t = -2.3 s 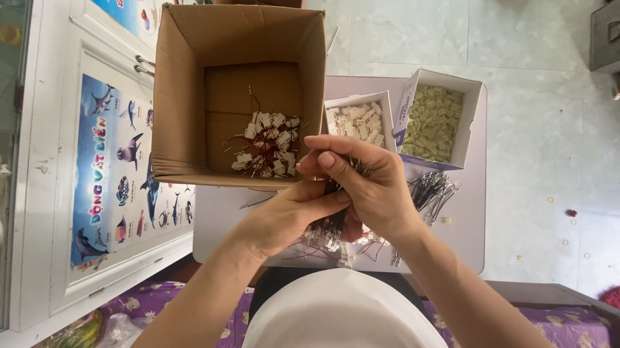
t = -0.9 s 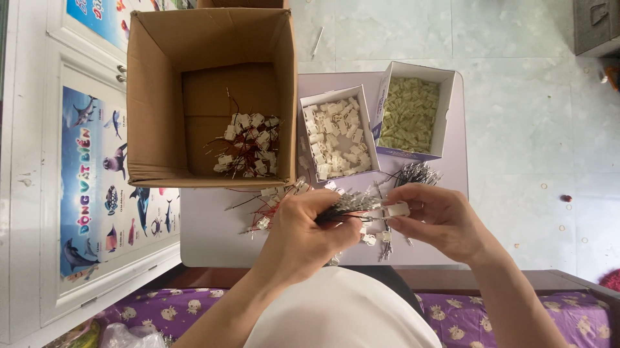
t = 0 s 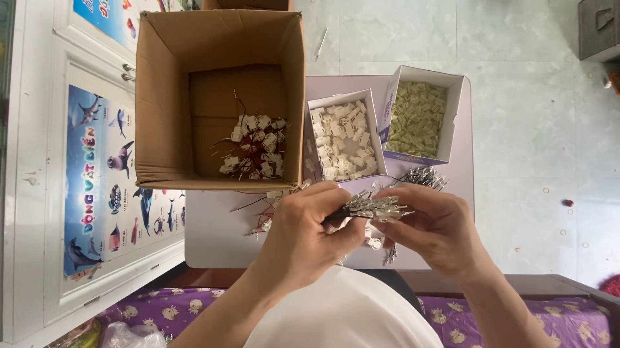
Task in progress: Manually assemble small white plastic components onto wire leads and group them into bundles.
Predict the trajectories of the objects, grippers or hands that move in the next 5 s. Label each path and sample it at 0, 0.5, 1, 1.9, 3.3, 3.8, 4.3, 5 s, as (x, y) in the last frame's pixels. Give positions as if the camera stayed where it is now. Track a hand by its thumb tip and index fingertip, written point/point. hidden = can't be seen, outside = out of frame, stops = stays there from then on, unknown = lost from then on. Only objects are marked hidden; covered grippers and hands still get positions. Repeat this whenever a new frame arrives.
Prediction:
bundle of black wire leads: (351, 209) (337, 202) (246, 154) (303, 184) (324, 188) (327, 186) (321, 182) (327, 188)
white connector with red lead: (387, 213) (381, 208) (335, 169) (262, 107) stops
white connector with red lead: hidden hidden hidden (368, 202) (387, 200) (378, 204) (377, 202) (367, 207)
left hand: (362, 220)/(354, 216) (359, 215)/(349, 217) (271, 154)/(290, 162) (329, 198)/(330, 201) (350, 205)/(344, 211) (354, 204)/(348, 209) (348, 202)/(342, 209) (346, 207)/(339, 211)
right hand: (383, 222)/(377, 201) (380, 217)/(372, 199) (337, 175)/(338, 157) (369, 207)/(368, 203) (400, 196)/(384, 189) (385, 203)/(371, 195) (387, 201)/(373, 193) (373, 206)/(361, 200)

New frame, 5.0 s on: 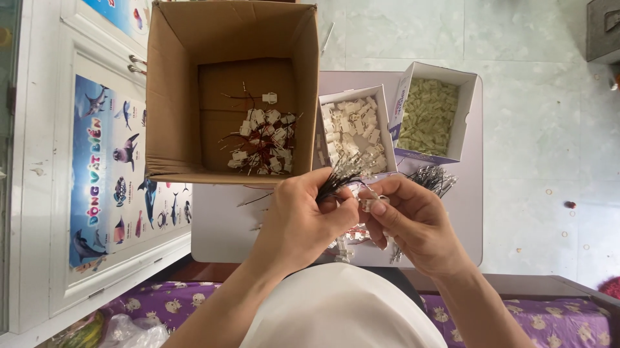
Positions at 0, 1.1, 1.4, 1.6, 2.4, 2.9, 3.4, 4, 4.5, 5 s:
bundle of black wire leads: (332, 184) (217, 123) (151, 126) (231, 134) (305, 176) (319, 197) (322, 189) (319, 171) (322, 177) (321, 181)
white connector with red lead: (372, 204) (369, 156) hidden hidden hidden hidden hidden hidden hidden hidden
white connector with red lead: hidden hidden hidden (365, 152) (377, 167) (376, 173) (368, 181) (371, 168) (369, 171) (362, 177)
left hand: (351, 203)/(344, 208) (239, 123)/(271, 137) (161, 120)/(195, 122) (250, 135)/(264, 148) (342, 182)/(343, 177) (349, 192)/(338, 193) (335, 198)/(327, 200) (341, 174)/(333, 184) (339, 183)/(327, 189) (330, 185)/(318, 186)
right hand: (378, 203)/(366, 197) (370, 157)/(365, 150) (368, 135)/(362, 119) (363, 156)/(363, 151) (385, 174)/(379, 152) (383, 182)/(379, 160) (369, 190)/(362, 165) (380, 175)/(370, 153) (379, 174)/(370, 156) (368, 175)/(360, 160)

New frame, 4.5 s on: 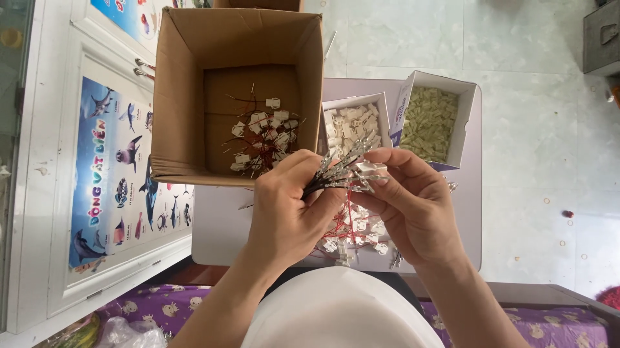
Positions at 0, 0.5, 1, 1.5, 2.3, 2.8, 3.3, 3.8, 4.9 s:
bundle of black wire leads: (325, 176) (324, 180) (136, 129) (311, 164) (341, 188) (341, 186) (341, 182) (335, 172) (320, 175)
white connector with red lead: (371, 172) (364, 178) (278, 125) hidden hidden hidden hidden hidden hidden
white connector with red lead: hidden hidden hidden (398, 196) (404, 194) (407, 198) (383, 194) (374, 191) (356, 191)
left hand: (341, 183)/(329, 188) (332, 184)/(321, 185) (154, 115)/(191, 119) (330, 173)/(330, 186) (365, 200)/(358, 207) (362, 199)/(350, 211) (362, 194)/(349, 207) (355, 189)/(354, 194) (345, 188)/(343, 195)
right hand: (381, 175)/(372, 157) (369, 175)/(362, 161) (282, 136)/(291, 97) (395, 202)/(395, 195) (404, 199)/(397, 188) (418, 200)/(401, 188) (390, 197)/(374, 185) (386, 188)/(368, 181) (368, 187)/(349, 182)

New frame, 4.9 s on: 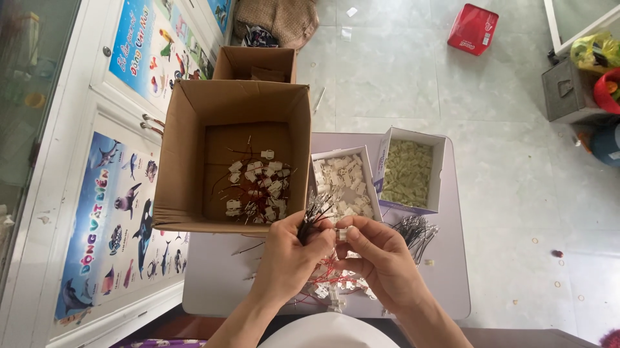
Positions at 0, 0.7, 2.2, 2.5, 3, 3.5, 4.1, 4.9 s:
right hand: (353, 230)/(337, 225) (360, 231)/(347, 222) (352, 243)/(362, 223) (350, 245)/(359, 226) (347, 247)/(351, 232) (349, 242)/(352, 227) (358, 237)/(351, 228) (350, 232)/(340, 228)

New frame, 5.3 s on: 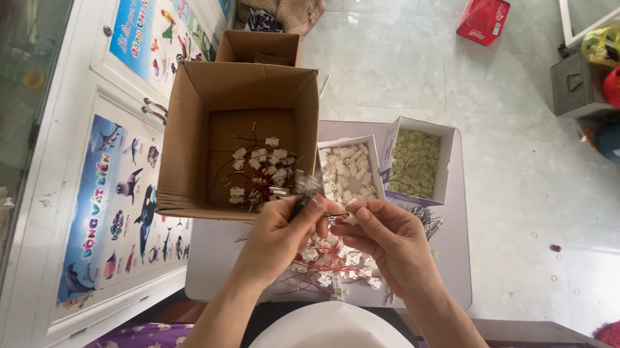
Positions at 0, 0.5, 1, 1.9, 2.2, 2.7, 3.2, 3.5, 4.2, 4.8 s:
bundle of black wire leads: (302, 201) (280, 209) (269, 198) (294, 196) (313, 210) (327, 219) (349, 233) (348, 231) (346, 225) (323, 223)
white connector with red lead: (349, 218) (350, 212) (319, 214) hidden hidden hidden hidden hidden hidden hidden
white connector with red lead: hidden hidden hidden (378, 235) (388, 231) (413, 228) (402, 232) (400, 233) (390, 232) (361, 229)
left hand: (321, 206)/(333, 223) (290, 202)/(298, 232) (277, 204)/(287, 230) (306, 204)/(308, 222) (334, 215)/(329, 233) (359, 230)/(351, 234) (363, 245)/(355, 229) (360, 243)/(352, 231) (368, 233)/(353, 236) (334, 229)/(330, 239)
right hand: (366, 213)/(354, 207) (352, 211)/(343, 204) (313, 215)/(304, 209) (372, 239)/(381, 238) (384, 237)/(394, 232) (416, 232)/(412, 216) (399, 243)/(391, 219) (394, 245)/(389, 220) (385, 241)/(378, 219) (356, 234)/(347, 222)

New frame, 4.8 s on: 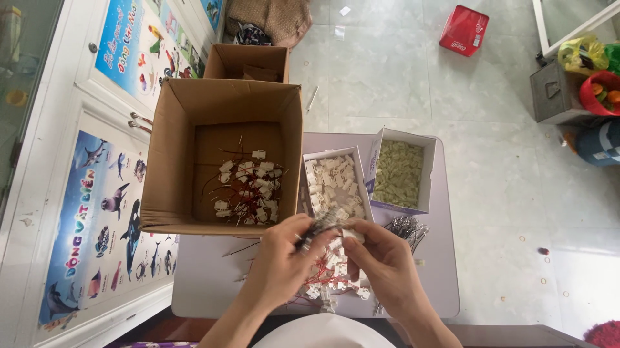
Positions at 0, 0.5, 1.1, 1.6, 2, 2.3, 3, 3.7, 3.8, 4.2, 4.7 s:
bundle of black wire leads: (315, 230) (202, 186) (320, 225) (303, 232) (300, 233) (300, 231) (290, 232) (282, 216) stops
white connector with red lead: (353, 235) (261, 178) hidden hidden hidden hidden hidden hidden hidden hidden hidden
white connector with red lead: hidden hidden hidden hidden hidden (339, 241) (331, 234) (322, 224) (323, 222) (328, 219) (335, 217)
left hand: (326, 236)/(322, 245) (213, 196)/(233, 201) (328, 233)/(328, 248) (324, 236)/(323, 245) (325, 241)/(323, 239) (326, 240)/(323, 241) (313, 240)/(313, 243) (305, 227)/(304, 226) (308, 228)/(306, 225) (311, 228)/(307, 229) (305, 235)/(299, 236)
right hand: (348, 240)/(339, 229) (268, 203)/(278, 167) (359, 257)/(357, 252) (364, 233)/(361, 227) (333, 240)/(338, 238) (343, 242)/(345, 235) (418, 22)/(418, 14) (328, 228)/(319, 220) (330, 223)/(321, 218) (339, 218)/(327, 214) (344, 218)/(336, 207)

